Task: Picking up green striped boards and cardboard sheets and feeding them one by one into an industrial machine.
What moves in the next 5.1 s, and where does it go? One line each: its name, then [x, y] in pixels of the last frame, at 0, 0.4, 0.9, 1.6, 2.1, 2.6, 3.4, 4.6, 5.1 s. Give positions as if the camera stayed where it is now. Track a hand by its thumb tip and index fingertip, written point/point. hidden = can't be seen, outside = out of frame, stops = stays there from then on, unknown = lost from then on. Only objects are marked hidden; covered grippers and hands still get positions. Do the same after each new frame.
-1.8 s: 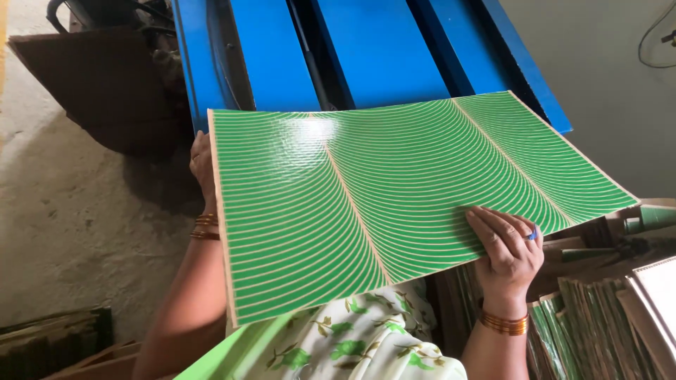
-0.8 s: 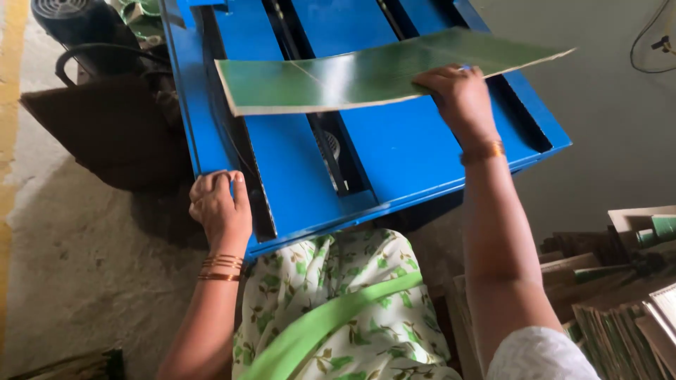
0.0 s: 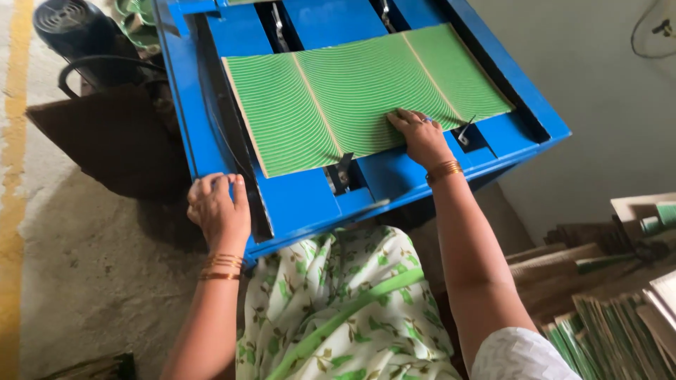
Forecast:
green striped board: [364, 97] [389, 86] [389, 86] [389, 86] [389, 86] [389, 86] [389, 86] [389, 86] hidden
green striped board: [666, 296] [666, 296] outside [587, 306] [405, 188] [446, 219] [453, 206] [360, 79] [370, 104]
left hand: [241, 179]/[235, 181] [234, 181]/[229, 182] [212, 184]/[208, 184] [393, 298]/[410, 268] [197, 270]/[189, 248] [207, 208]/[249, 206] [256, 191]/[259, 190] [250, 186]/[240, 182] [249, 185]/[235, 178]
right hand: [413, 137]/[390, 116] [461, 212]/[472, 159] [608, 307]/outside [504, 368]/[476, 328] [433, 282]/[419, 243] [482, 263]/[469, 239] [495, 256]/[480, 229] [407, 106]/[389, 97] [418, 145]/[395, 126]

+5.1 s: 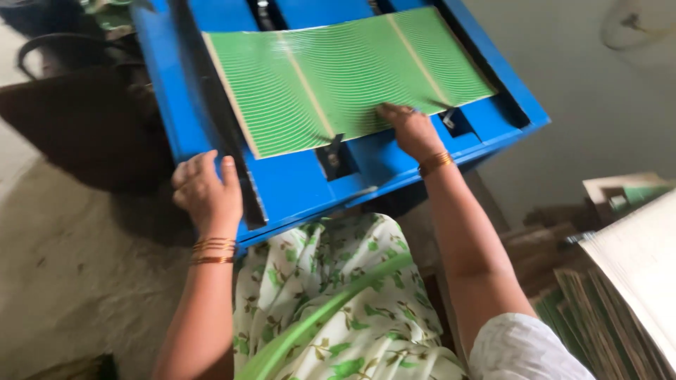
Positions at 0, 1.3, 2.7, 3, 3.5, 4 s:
green striped board: [639, 264] [488, 247] [413, 207] [411, 208] [417, 201] [411, 147]
left hand: [230, 161]/[215, 154] [369, 277]/[384, 262] [235, 166]/[219, 160] [241, 167]/[229, 160] [248, 170]/[241, 162] [232, 176]/[218, 166]
right hand: [402, 126]/[380, 106] [474, 315]/[427, 280] [482, 245]/[472, 226] [477, 242]/[467, 224] [483, 241]/[474, 224] [484, 191]/[462, 166]

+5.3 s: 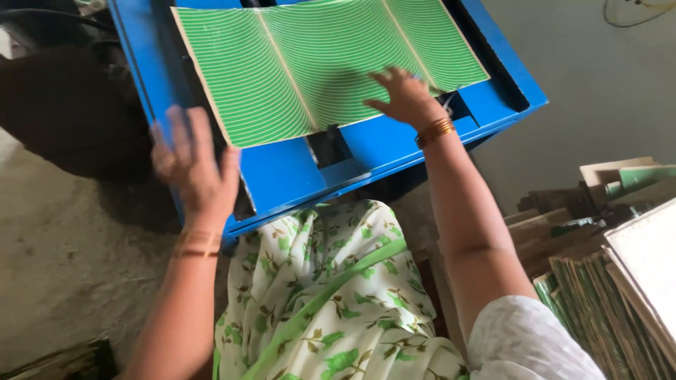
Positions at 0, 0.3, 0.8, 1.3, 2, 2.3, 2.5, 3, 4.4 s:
green striped board: [338, 65] [346, 61] [344, 68] [333, 50] [319, 12] [319, 12] hidden hidden hidden
green striped board: [650, 259] [650, 259] [650, 259] [650, 259] [650, 259] [675, 275] [659, 282] [545, 311] [362, 48]
left hand: [239, 148]/[197, 112] [257, 137]/[246, 126] [250, 139]/[244, 135] [254, 141]/[243, 122] [245, 137]/[234, 118] [240, 134]/[227, 111] [264, 146]/[255, 119] [364, 237]/[380, 221] [215, 143]/[194, 124]
right hand: [371, 101]/[370, 71] [390, 80]/[409, 61] [392, 85]/[412, 67] [388, 89]/[403, 71] [565, 254]/[675, 232] [574, 284]/[609, 288] [564, 255]/[556, 253] [418, 348]/[394, 326] [401, 72]/[379, 57]

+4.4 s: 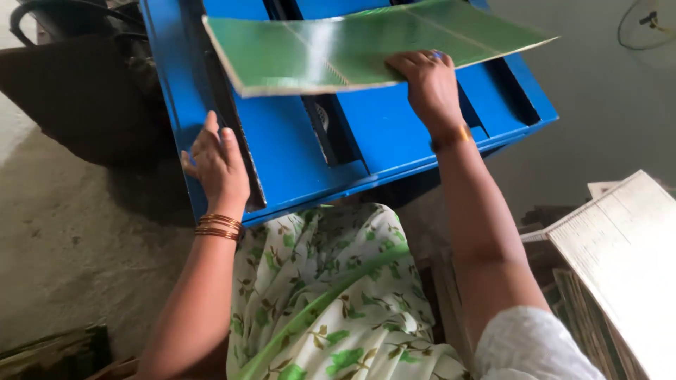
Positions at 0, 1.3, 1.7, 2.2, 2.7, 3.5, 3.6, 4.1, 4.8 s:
green striped board: [375, 47] [365, 74] [358, 69] [338, 38] [338, 38] hidden hidden hidden hidden
green striped board: [628, 264] [628, 264] [628, 264] [628, 264] [648, 272] [520, 202] [496, 182] [423, 159] [399, 64]
left hand: [228, 133]/[209, 114] [267, 138]/[254, 131] [267, 137]/[252, 128] [265, 138]/[242, 113] [263, 140]/[242, 114] [316, 215]/[318, 207] [298, 204]/[299, 197] [222, 175]/[229, 161] [219, 137]/[205, 119]
right hand: [411, 74]/[391, 58] [409, 90]/[426, 76] [405, 92]/[422, 76] [394, 165]/[399, 124] [560, 293]/[617, 270] [458, 299]/[469, 319] [447, 283]/[463, 278] [456, 238]/[448, 208] [449, 98]/[427, 73]

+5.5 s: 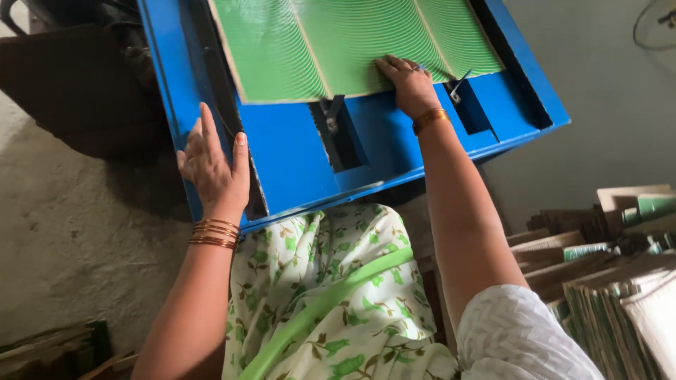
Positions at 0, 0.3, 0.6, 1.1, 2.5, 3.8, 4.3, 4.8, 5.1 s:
green striped board: [359, 42] [371, 61] [375, 66] [373, 72] [361, 6] hidden hidden hidden hidden
green striped board: [655, 322] [655, 322] [655, 322] [655, 322] [655, 290] [418, 153] [429, 106] [364, 14] [363, 36]
left hand: [243, 135]/[201, 106] [270, 138]/[240, 102] [273, 138]/[256, 127] [270, 135]/[257, 129] [317, 165]/[308, 128] [226, 198]/[232, 181] [223, 118]/[226, 100] [227, 131]/[205, 110] [249, 130]/[203, 100]
right hand: [403, 84]/[378, 58] [408, 105]/[388, 81] [404, 89]/[420, 68] [403, 96]/[422, 75] [561, 268]/[571, 259] [411, 262]/[398, 218] [460, 158]/[445, 130] [399, 43]/[375, 28] [387, 74]/[359, 46]

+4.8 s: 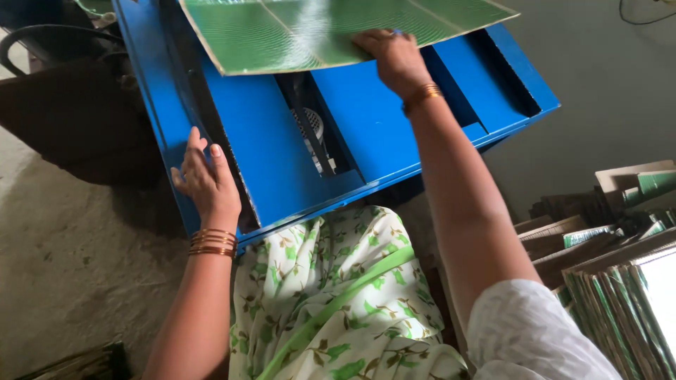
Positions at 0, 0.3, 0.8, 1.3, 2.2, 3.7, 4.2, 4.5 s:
green striped board: [343, 26] [345, 47] [355, 64] [356, 71] [343, 48] hidden hidden hidden
green striped board: [661, 296] [661, 296] [661, 296] [661, 296] [661, 296] [453, 218] [433, 180] [413, 134]
left hand: [215, 148]/[194, 129] [237, 146]/[191, 120] [264, 145]/[248, 128] [262, 142]/[246, 131] [263, 132]/[239, 109] [264, 213]/[257, 201] [246, 162]/[217, 136] [244, 179]/[223, 156]
right hand: [380, 52]/[356, 39] [373, 82]/[343, 57] [383, 99]/[388, 68] [391, 94]/[408, 72] [580, 319]/[672, 287] [505, 260]/[482, 225] [508, 238]/[483, 199] [488, 177]/[463, 145]

